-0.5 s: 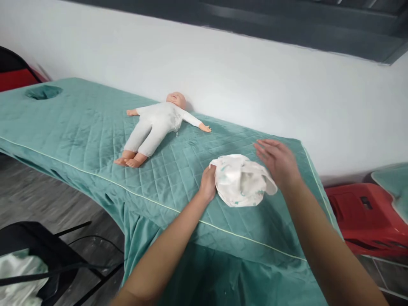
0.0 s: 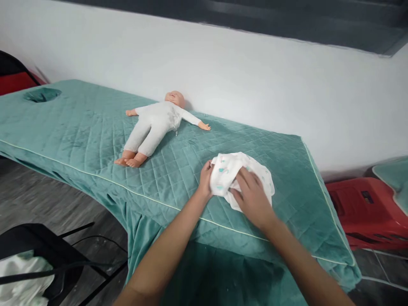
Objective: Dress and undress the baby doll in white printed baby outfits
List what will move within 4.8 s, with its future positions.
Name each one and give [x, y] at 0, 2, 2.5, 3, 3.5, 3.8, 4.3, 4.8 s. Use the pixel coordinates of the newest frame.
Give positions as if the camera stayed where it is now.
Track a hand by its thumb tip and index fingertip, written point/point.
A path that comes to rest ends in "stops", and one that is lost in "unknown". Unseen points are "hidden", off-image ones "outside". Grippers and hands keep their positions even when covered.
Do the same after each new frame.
white printed baby top: [237, 174] [263, 190] [264, 191] [265, 192] [250, 186] [229, 187] [228, 187] [234, 172]
small crumpled white baby garment: hidden [311, 185] [314, 183] [311, 183] [308, 184] [315, 174] [307, 174] [340, 187]
right hand: [235, 188]/[228, 171] [309, 190]/[322, 183] [307, 184]/[324, 181] unknown

